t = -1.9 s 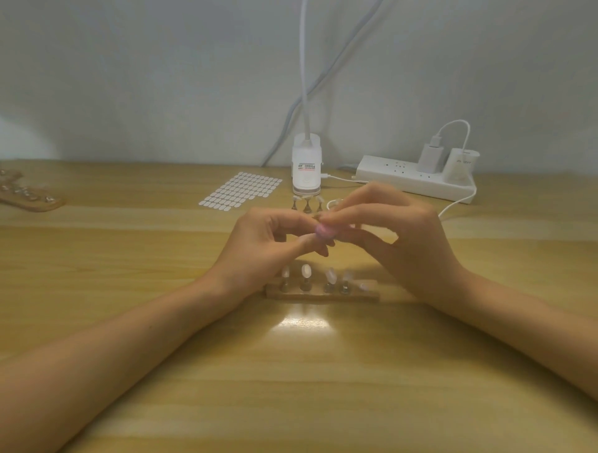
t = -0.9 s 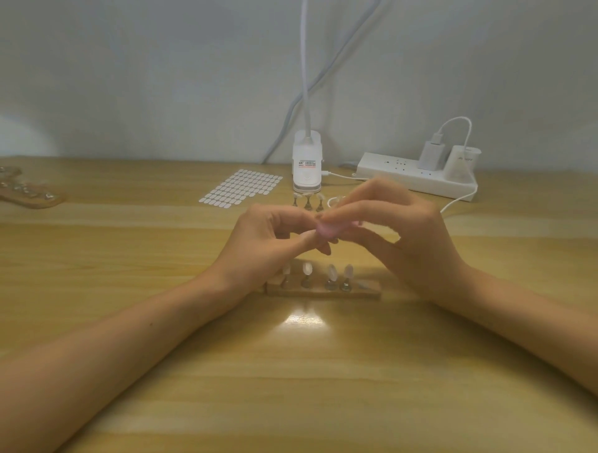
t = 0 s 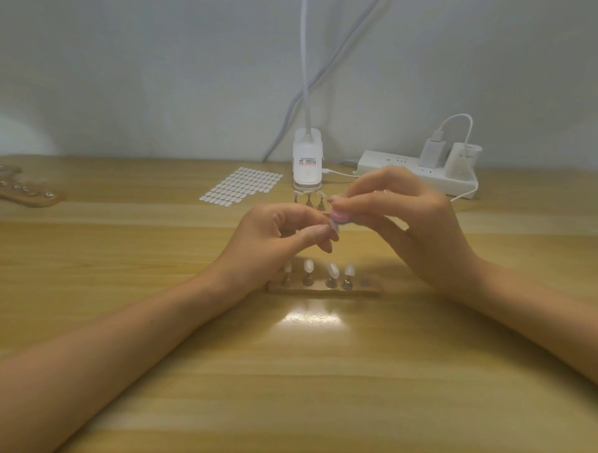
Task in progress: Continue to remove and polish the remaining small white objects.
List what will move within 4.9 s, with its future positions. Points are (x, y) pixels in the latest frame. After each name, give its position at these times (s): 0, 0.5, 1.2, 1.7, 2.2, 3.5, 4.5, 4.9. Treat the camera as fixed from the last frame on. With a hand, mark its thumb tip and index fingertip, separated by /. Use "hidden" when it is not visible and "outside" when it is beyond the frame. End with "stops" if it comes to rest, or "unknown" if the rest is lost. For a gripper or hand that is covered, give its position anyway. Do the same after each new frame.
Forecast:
pink and purple nail buffer: (341, 216) (340, 217) (343, 215) (343, 216) (345, 216) (353, 207) (338, 211) (325, 227)
large white nail tip on metal stand: (334, 226) (333, 226) (331, 222) (332, 224) (331, 222) (323, 216) (326, 219) hidden
left hand: (331, 227)/(336, 237) (331, 228)/(335, 237) (331, 226)/(336, 237) (329, 228)/(334, 239) (327, 227)/(332, 238) (326, 222)/(321, 218) (328, 225)/(323, 225) (328, 225)/(322, 226)
right hand: (348, 215)/(337, 201) (346, 217)/(337, 203) (344, 218)/(336, 207) (343, 221)/(337, 211) (346, 219)/(342, 211) (352, 212)/(348, 201) (340, 218)/(333, 202) (333, 226)/(325, 211)

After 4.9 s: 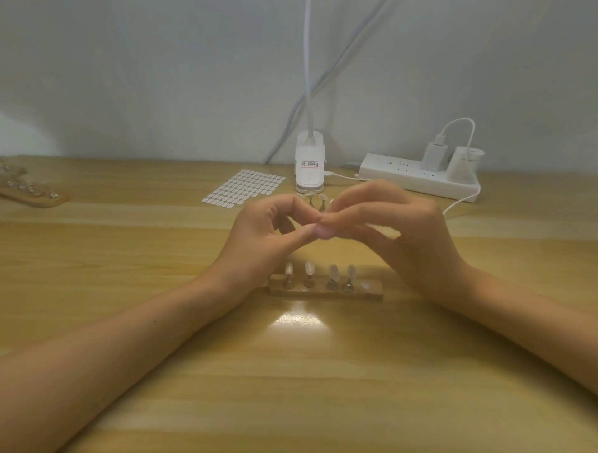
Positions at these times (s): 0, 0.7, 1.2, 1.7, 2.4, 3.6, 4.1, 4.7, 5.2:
pink and purple nail buffer: (326, 230) (330, 232) (327, 236) (326, 232) (321, 239) (329, 232) (337, 224) (339, 228) (354, 203)
right hand: (334, 229)/(327, 214) (336, 233)/(326, 218) (332, 230)/(324, 216) (332, 227)/(324, 218) (327, 232)/(320, 224) (332, 229)/(329, 217) (336, 225)/(332, 212) (338, 227)/(333, 218) (350, 208)/(349, 194)

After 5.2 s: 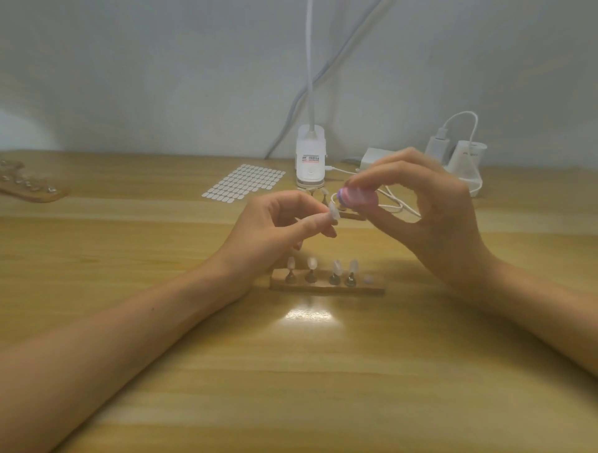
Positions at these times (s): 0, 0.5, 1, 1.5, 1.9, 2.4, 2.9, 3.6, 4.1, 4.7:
pink and purple nail buffer: (357, 197) (339, 224) (373, 195) (357, 201) (335, 211) (340, 219) (343, 221) (355, 201) (360, 199) (336, 230)
large white nail tip on metal stand: (334, 213) (331, 208) (328, 202) (319, 216) hidden hidden hidden (335, 229) (335, 228) hidden
left hand: (335, 218)/(333, 224) (335, 221)/(335, 226) (328, 209)/(329, 210) (331, 227)/(322, 222) (335, 229)/(328, 228) (333, 232)/(331, 230) (334, 235)/(329, 234) (335, 238)/(330, 237) (335, 240)/(331, 239) (342, 235)/(332, 235)
right hand: (352, 202)/(351, 188) (339, 224)/(333, 208) (370, 197)/(369, 181) (358, 205)/(353, 194) (335, 217)/(330, 204) (340, 218)/(332, 207) (341, 221)/(335, 211) (349, 209)/(343, 198) (354, 204)/(348, 192) (336, 225)/(330, 214)

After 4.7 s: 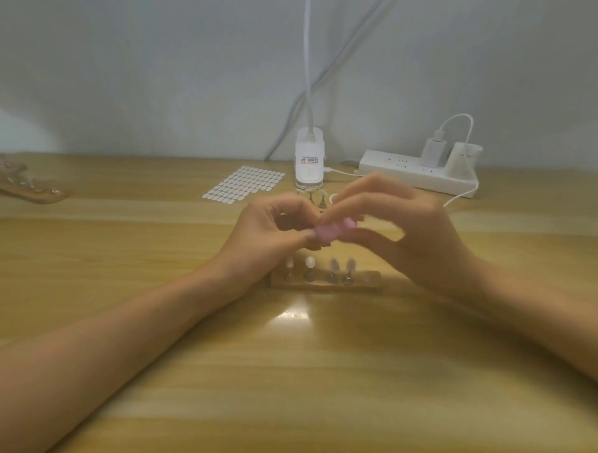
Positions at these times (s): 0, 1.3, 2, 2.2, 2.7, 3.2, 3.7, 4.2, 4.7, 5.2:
pink and purple nail buffer: (334, 230) (346, 219) (346, 213) (333, 233) (330, 225) (324, 248) (333, 240) (340, 222) (369, 181) (377, 218)
left hand: (339, 235)/(330, 235) (338, 237)/(330, 233) (328, 240)/(327, 237) (339, 238)/(328, 237) (329, 240)/(326, 238) (332, 244)/(329, 243) (339, 247)/(334, 244) (339, 242)/(333, 243) (336, 235)/(337, 232) (350, 240)/(318, 195)
right hand: (334, 225)/(328, 214) (344, 222)/(337, 211) (345, 216)/(337, 206) (332, 229)/(322, 218) (335, 222)/(326, 218) (332, 239)/(322, 232) (341, 231)/(330, 223) (346, 222)/(335, 212) (370, 177)/(359, 168) (327, 231)/(324, 216)

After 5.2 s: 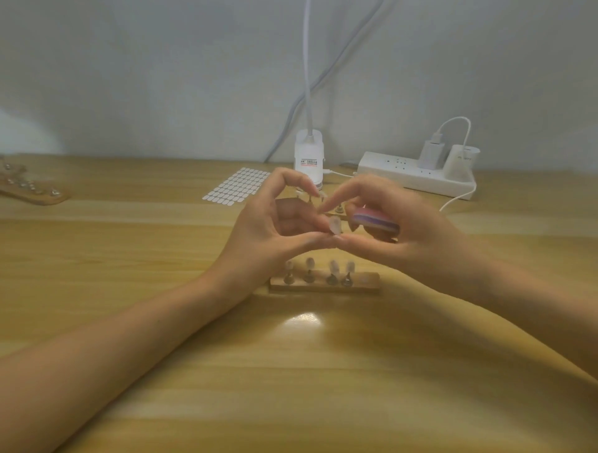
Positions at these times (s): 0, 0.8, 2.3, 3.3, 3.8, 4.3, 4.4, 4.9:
pink and purple nail buffer: (376, 220) (402, 238) (407, 232) (350, 210) (336, 211) (347, 209) (331, 238) (342, 221)
large white nail tip on metal stand: (335, 227) (367, 269) (374, 266) stops
small white nail tip on metal stand: (289, 272) (289, 272) (298, 265) (314, 217) (320, 222) (330, 226) stops
left hand: (349, 242)/(318, 197) (311, 277)/(320, 209) (303, 267)/(330, 222) (324, 225)/(307, 169) (338, 224)/(311, 176) (340, 233)/(313, 173) (345, 233)/(316, 173) (342, 231)/(318, 177)
right hand: (327, 233)/(323, 218) (366, 270)/(354, 262) (391, 231)/(381, 228) (348, 212)/(340, 203) (335, 218)/(328, 202) (345, 222)/(337, 202) (339, 236)/(328, 218) (341, 220)/(335, 201)

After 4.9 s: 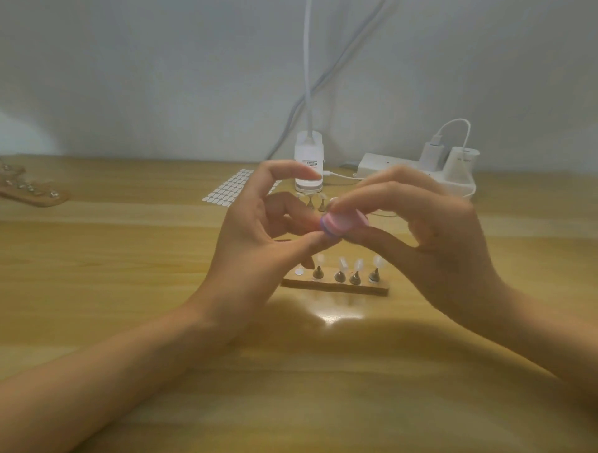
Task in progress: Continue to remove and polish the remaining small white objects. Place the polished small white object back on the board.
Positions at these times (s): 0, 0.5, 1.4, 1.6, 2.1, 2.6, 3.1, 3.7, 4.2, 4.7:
pink and purple nail buffer: (343, 223) (352, 220) (400, 233) (407, 235) (407, 235) (407, 235) (407, 235) (407, 235) (396, 235) (378, 222)
large white nail tip on metal stand: (376, 269) (376, 269) (377, 268) (472, 282) hidden hidden hidden hidden hidden hidden
small white nail tip on metal stand: (336, 230) (339, 231) (300, 266) (389, 272) hidden hidden hidden hidden hidden hidden
wooden board with frosted white nail tips: (335, 282) (335, 282) (337, 281) (429, 288) outside (594, 205) hidden hidden hidden hidden
wooden board with glossy clear nail tips: (323, 215) (323, 215) (323, 215) (323, 215) (323, 215) (323, 215) (323, 215) (323, 215) (335, 271) (350, 282)
small clear nail tip on metal stand: (297, 202) (297, 202) (297, 202) (297, 202) (297, 202) (297, 202) (297, 202) (297, 202) (299, 256) (315, 267)
left hand: (344, 233)/(319, 179) (348, 237)/(316, 190) (308, 285)/(312, 218) (323, 260)/(321, 198) unknown
right hand: (342, 222)/(336, 203) (349, 220)/(350, 203) (368, 291)/(334, 232) (460, 299)/(413, 239) (579, 223)/outside (567, 232)/(590, 166) outside (481, 253)/(463, 177) (398, 237)/(380, 199) (383, 224)/(368, 215)

